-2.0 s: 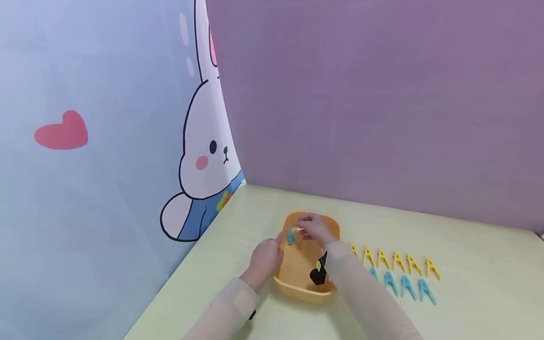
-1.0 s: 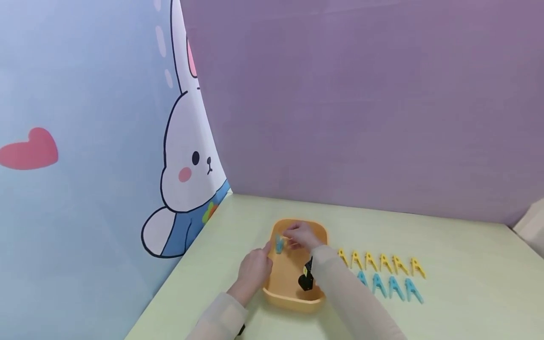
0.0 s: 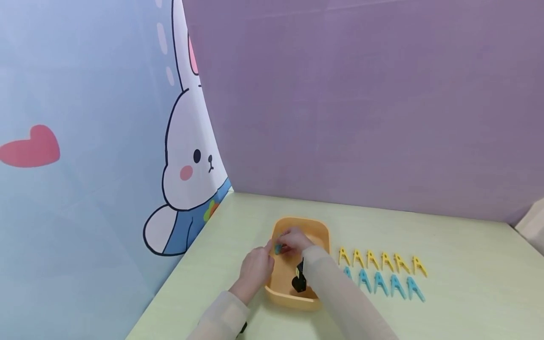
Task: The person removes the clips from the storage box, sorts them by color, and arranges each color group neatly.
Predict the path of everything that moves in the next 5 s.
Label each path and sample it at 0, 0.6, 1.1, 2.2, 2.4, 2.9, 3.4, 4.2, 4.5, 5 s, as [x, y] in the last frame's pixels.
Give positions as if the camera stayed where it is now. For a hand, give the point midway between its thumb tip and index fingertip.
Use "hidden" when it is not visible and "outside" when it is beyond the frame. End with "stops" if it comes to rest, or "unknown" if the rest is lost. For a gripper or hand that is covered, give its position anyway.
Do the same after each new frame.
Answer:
blue plastic clip: [279, 248] [284, 244] [289, 240] [304, 234] [309, 233] [330, 229] [348, 231] [381, 237] [394, 243] [413, 254]
right hand: [276, 243] [284, 238] [287, 231] [304, 231] [311, 231] [333, 229] [350, 232] [384, 239] [395, 246] [412, 257]

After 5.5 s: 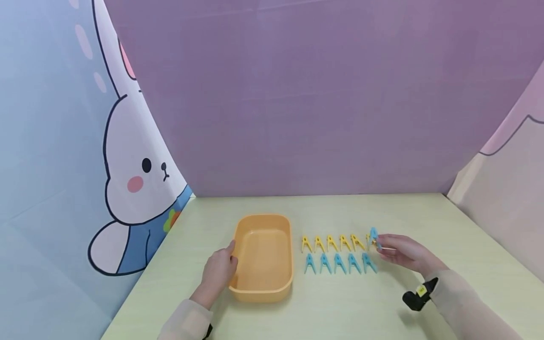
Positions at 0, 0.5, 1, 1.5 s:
blue plastic clip: [374, 236] [382, 246] [382, 257] [380, 260]
right hand: [375, 240] [381, 252] [383, 261] [383, 263]

